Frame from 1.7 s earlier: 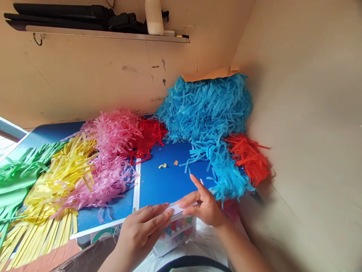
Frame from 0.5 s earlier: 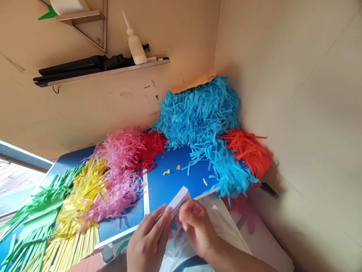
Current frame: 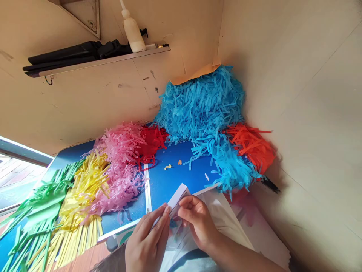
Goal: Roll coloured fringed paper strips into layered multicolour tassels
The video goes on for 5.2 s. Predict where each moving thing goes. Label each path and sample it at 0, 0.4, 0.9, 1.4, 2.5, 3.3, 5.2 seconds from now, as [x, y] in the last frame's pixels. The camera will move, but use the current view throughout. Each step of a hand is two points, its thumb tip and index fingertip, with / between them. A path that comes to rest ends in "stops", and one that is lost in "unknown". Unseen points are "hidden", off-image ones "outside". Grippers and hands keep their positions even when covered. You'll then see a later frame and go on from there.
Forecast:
flat white packet with colourful print: [173, 211] [172, 209] [171, 209] [172, 209] [172, 208] [174, 207] outside
left hand: [166, 224]/[171, 211] [165, 222]/[170, 209] [165, 218]/[163, 205] [166, 221]/[169, 206] [163, 223]/[170, 210] [163, 224]/[173, 208] outside
right hand: [180, 212]/[181, 205] [176, 207]/[180, 205] [177, 206]/[180, 203] [175, 204]/[181, 204] [175, 209]/[181, 204] [174, 209]/[180, 207] [161, 233]/[163, 230]

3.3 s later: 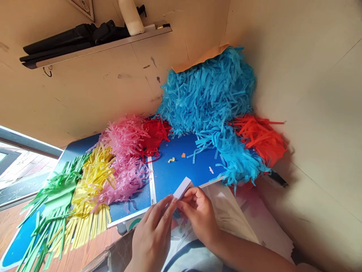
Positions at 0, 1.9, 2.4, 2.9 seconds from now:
flat white packet with colourful print: [177, 200] outside outside outside
left hand: [167, 216]/[176, 201] outside unknown
right hand: [177, 202]/[184, 200] [165, 225]/[167, 221] [228, 201]/[227, 203] [205, 210]/[207, 209]

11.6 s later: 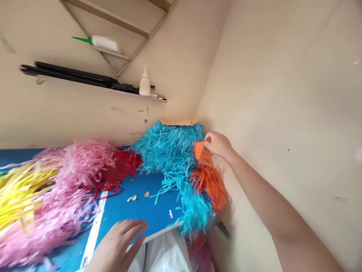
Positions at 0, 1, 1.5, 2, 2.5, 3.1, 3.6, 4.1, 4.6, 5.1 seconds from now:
orange fringed paper strip: [202, 155] [70, 208] [12, 229] [127, 209] [133, 221] [138, 218] [137, 221] [138, 221] [144, 214] [138, 216]
left hand: [141, 237]/[145, 226] [54, 198]/[77, 179] outside [103, 228]/[116, 215] [120, 235]/[129, 229] [123, 229]/[128, 227] [125, 220]/[128, 222] [127, 217]/[126, 226] [133, 224]/[134, 227] [126, 226]/[134, 223]
right hand: [208, 139]/[206, 140] outside outside unknown

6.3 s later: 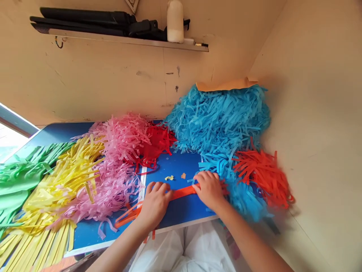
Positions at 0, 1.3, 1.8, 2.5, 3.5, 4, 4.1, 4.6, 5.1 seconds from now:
orange fringed paper strip: [182, 193] [179, 193] [179, 193] [177, 192] [178, 192] [181, 190] [178, 193] [181, 195] outside
left hand: [170, 192]/[172, 193] [168, 193]/[167, 197] [170, 194]/[176, 195] [174, 195]/[177, 196] [167, 194]/[165, 198] [175, 193]/[177, 196] [175, 193]/[177, 196] [176, 196]/[180, 201] [174, 255]/[180, 257]
right hand: [193, 185]/[193, 184] [190, 187]/[194, 190] [187, 190]/[186, 191] [181, 187]/[183, 189] [189, 185]/[191, 188] [188, 186]/[187, 186] [184, 188]/[183, 187] [183, 196]/[184, 199] [181, 263]/[177, 263]

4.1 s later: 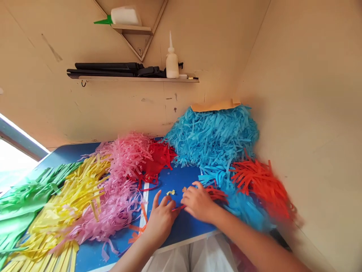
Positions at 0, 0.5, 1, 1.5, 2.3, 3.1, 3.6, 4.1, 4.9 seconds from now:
orange fringed paper strip: [180, 208] [183, 209] outside outside outside outside outside outside outside
left hand: [177, 208]/[180, 211] [179, 210]/[182, 216] [178, 264]/[184, 268] [177, 260]/[180, 268] outside [168, 256]/[171, 261] [160, 254]/[164, 259] [190, 262]/[192, 267] outside
right hand: [186, 203]/[185, 202] [185, 210]/[186, 213] [185, 271]/outside [181, 264]/[179, 268] outside [172, 195]/[171, 193] [172, 197]/[168, 198] [197, 262]/[197, 257] [201, 270]/[200, 267]

